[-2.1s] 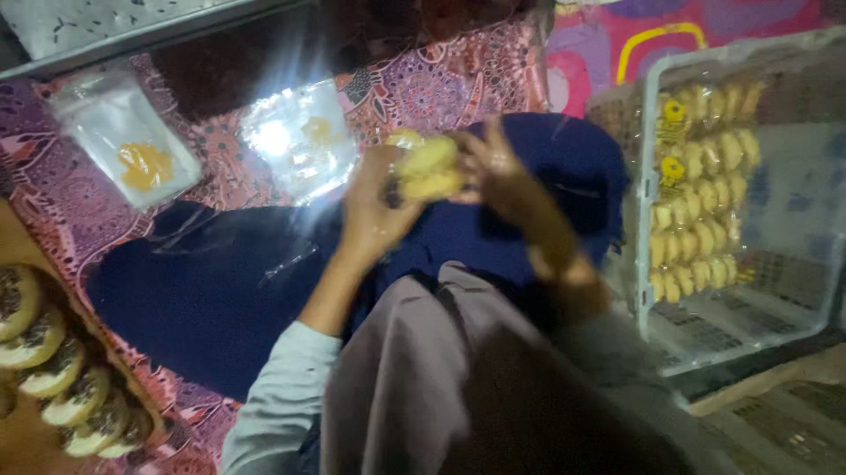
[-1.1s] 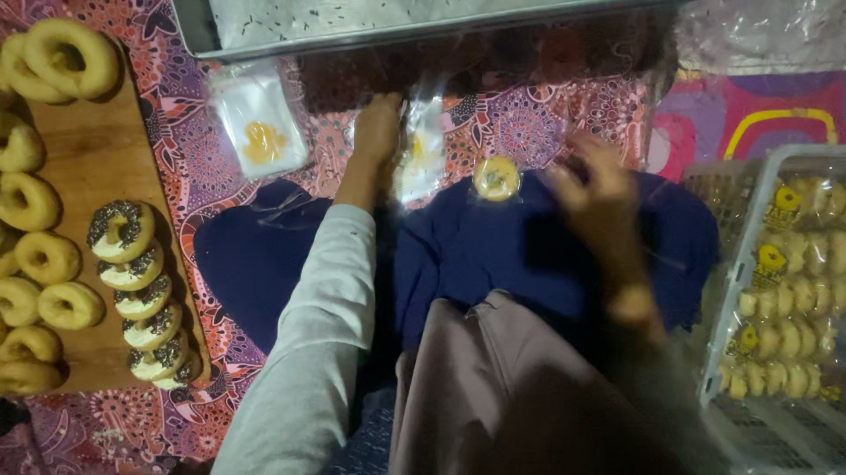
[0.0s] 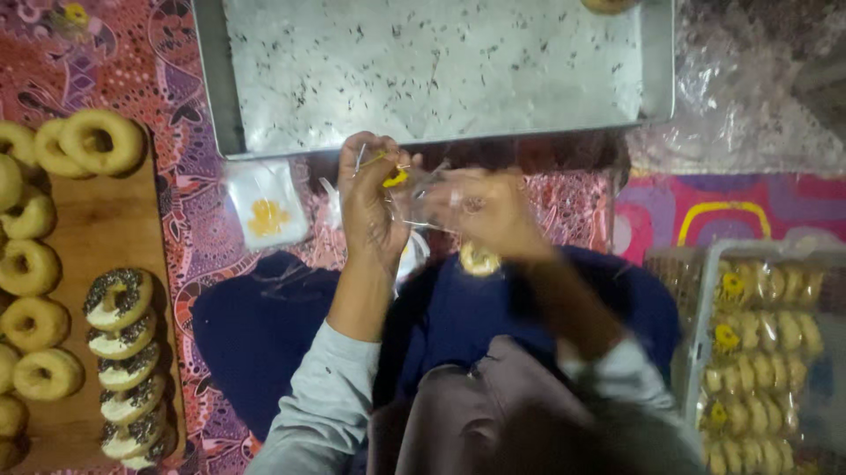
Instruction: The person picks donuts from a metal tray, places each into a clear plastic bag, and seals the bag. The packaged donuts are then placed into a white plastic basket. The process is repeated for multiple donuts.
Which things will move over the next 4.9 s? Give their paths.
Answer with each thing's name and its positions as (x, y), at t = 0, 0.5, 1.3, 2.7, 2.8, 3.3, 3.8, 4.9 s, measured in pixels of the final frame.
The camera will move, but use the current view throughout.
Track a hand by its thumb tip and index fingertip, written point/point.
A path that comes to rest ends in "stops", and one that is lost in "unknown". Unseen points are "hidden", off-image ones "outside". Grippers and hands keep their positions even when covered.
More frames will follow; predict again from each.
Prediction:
sprinkled donut: hidden outside (366, 173) (270, 367) (299, 361) (265, 342) (498, 251) (486, 285)
clear plastic bag with yellow logo: (410, 189) (361, 133) (378, 171) (277, 362) (303, 355) (268, 340) (500, 250) (486, 285)
clear plastic bag with yellow logo: hidden hidden hidden (372, 256) (372, 256) (372, 256) (408, 239) (386, 252)
left hand: (387, 150)/(362, 125) (314, 115)/(350, 105) (422, 220)/(365, 185) (252, 372)/(227, 365) (222, 368)/(226, 345) (242, 366)/(252, 371) (407, 226)/(408, 210) (343, 232)/(347, 227)
right hand: (448, 177)/(453, 181) outside (404, 191)/(411, 144) (323, 346)/(311, 319) (325, 331)/(312, 320) (308, 321)/(314, 320) (511, 226)/(511, 229) (411, 240)/(412, 231)

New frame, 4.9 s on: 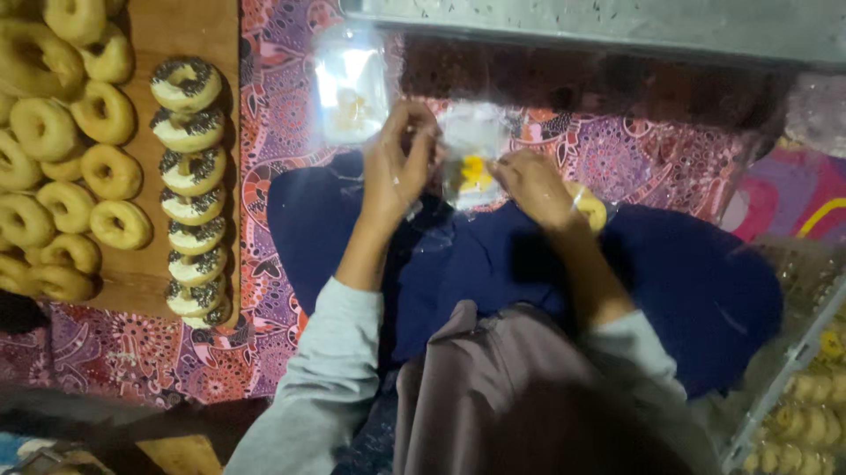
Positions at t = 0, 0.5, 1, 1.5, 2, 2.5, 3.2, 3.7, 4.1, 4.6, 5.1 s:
sprinkled donut: hidden hidden hidden hidden outside outside (384, 178) (334, 272) (315, 270) (346, 235) (442, 219)
clear plastic bag with yellow logo: (469, 158) (471, 156) (490, 94) (579, 37) outside outside (367, 168) (331, 275) (310, 268) (344, 236) (442, 220)
left hand: (430, 123)/(434, 119) (463, 150)/(465, 135) (459, 116)/(461, 104) (567, 14)/outside outside outside (385, 209)/(378, 183) (316, 243)/(317, 225) (297, 257)/(290, 234) (305, 244)/(314, 245) (431, 251)/(427, 253)
right hand: (497, 150)/(497, 140) (499, 128)/(491, 121) (529, 127)/(522, 106) (605, 79)/(600, 53) outside outside (407, 188)/(395, 152) (325, 266)/(310, 250) (361, 243)/(351, 203) (368, 215)/(363, 214) (476, 219)/(467, 204)

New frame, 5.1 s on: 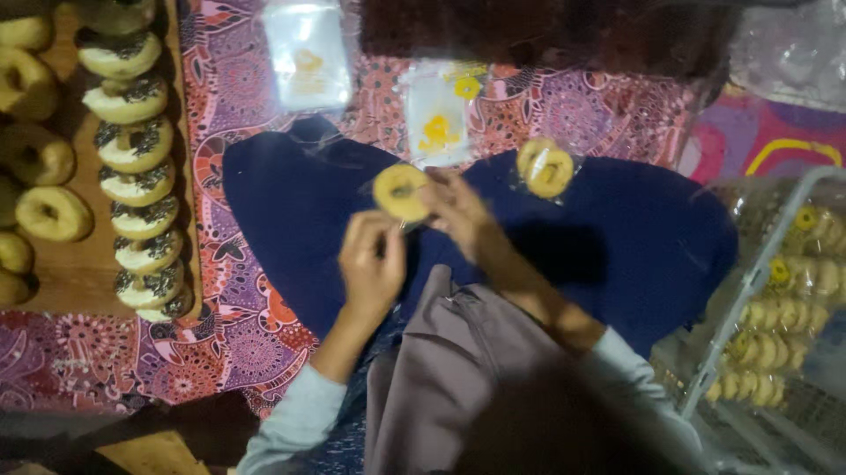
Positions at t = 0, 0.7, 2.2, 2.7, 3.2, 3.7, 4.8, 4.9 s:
packaged donut: (537, 158) (566, 155) (549, 161) (540, 163) (536, 159) (578, 185) (762, 410) (760, 425)
sprinkled donut: (550, 173) (570, 170) (715, 333) (736, 313) (736, 313) hidden hidden hidden
sprinkled donut: (403, 193) (567, 185) (710, 358) (727, 373) (701, 376) (707, 354) hidden hidden
clear plastic bag with yellow logo: (550, 173) (570, 170) (715, 333) (736, 313) (736, 313) hidden hidden hidden
clear plastic bag with yellow logo: (403, 193) (567, 185) (710, 358) (727, 373) (701, 376) (707, 354) hidden hidden
left hand: (393, 223)/(389, 227) (564, 204)/(558, 158) (535, 167)/(557, 156) (526, 167)/(546, 158) (527, 163)/(551, 149) (566, 188)/(589, 178) (587, 252)/(587, 257) (507, 166)/(501, 169)
right hand: (438, 189)/(428, 176) (611, 194)/(578, 184) (711, 314)/(731, 315) (750, 321)/(789, 305) (703, 388)/(740, 358) (674, 359)/(749, 346) (630, 318)/(692, 280) (655, 324)/(707, 302)

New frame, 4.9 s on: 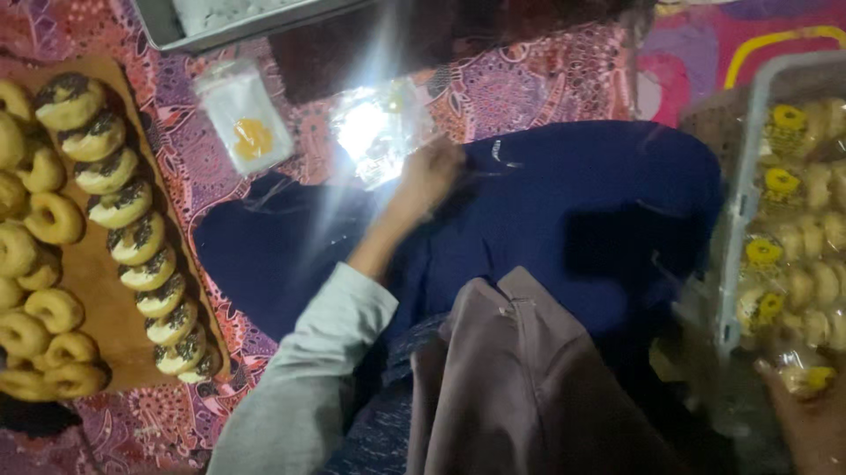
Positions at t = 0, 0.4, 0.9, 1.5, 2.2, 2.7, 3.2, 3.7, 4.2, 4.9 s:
sprinkled donut: hidden hidden hidden hidden outside outside outside (245, 295) (253, 271) (241, 247)
clear plastic bag with yellow logo: (377, 139) (367, 137) (365, 140) (329, 92) outside outside outside (224, 299) (227, 277) (227, 250)
left hand: (456, 167)/(453, 171) (402, 156)/(399, 136) (380, 146)/(378, 132) (339, 89)/(338, 80) outside outside (341, 86)/(246, 16) (215, 270)/(227, 255) (215, 270)/(218, 259) (223, 280)/(237, 278)
right hand: (656, 284)/(711, 247) (763, 281)/(817, 280) (405, 137)/(403, 125) (395, 93)/(380, 78) outside outside (302, 35)/outside (226, 284)/(236, 277) (236, 219)/(228, 208) (275, 229)/(277, 231)

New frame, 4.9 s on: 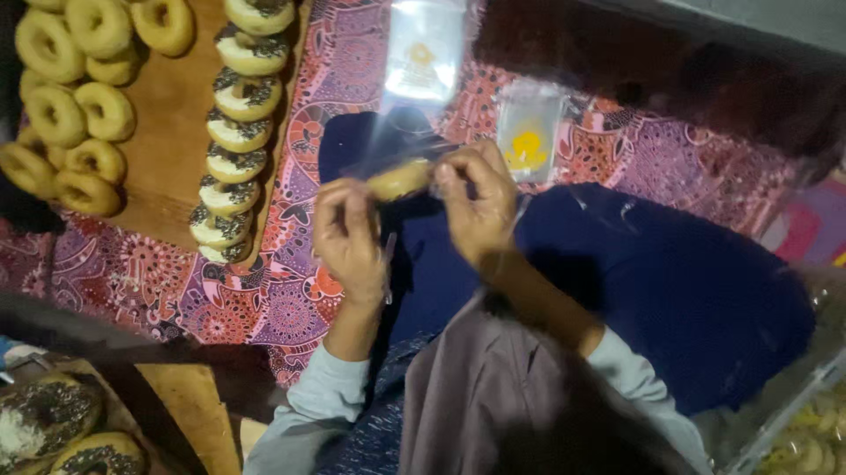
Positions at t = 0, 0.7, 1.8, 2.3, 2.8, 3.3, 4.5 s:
sprinkled donut: (399, 179) (773, 381) (707, 470) (698, 469) outside (701, 473) (690, 471)
clear plastic bag with yellow logo: (399, 179) (768, 379) (704, 469) (696, 468) outside (699, 472) (690, 471)
clear plastic bag with yellow logo: (527, 137) (527, 137) (500, 127) (505, 126) (508, 125) (502, 121) (500, 123)
left hand: (363, 201)/(372, 204) (532, 104)/(527, 104) (487, 103)/(484, 98) (497, 97)/(493, 90) (500, 96)/(497, 87) (495, 91)/(493, 85) (491, 90)/(485, 87)
right hand: (448, 183)/(443, 184) (786, 389)/(782, 364) outside/(713, 471) outside/(714, 473) outside outside outside

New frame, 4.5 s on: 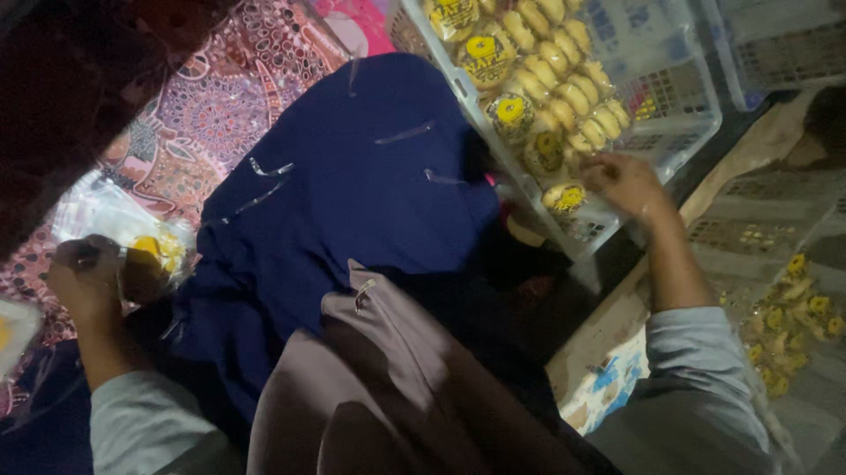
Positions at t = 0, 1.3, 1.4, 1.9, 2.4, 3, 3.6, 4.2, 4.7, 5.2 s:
clear plastic bag with yellow logo: (143, 253) (114, 256) (146, 237) outside outside outside outside outside outside outside
left hand: (104, 249)/(99, 252) (120, 261)/(115, 241) (151, 254)/(144, 227) outside outside outside outside outside outside outside
right hand: (579, 185)/(579, 173) (509, 149)/(507, 130) (415, 148)/(404, 118) outside outside outside outside outside outside outside

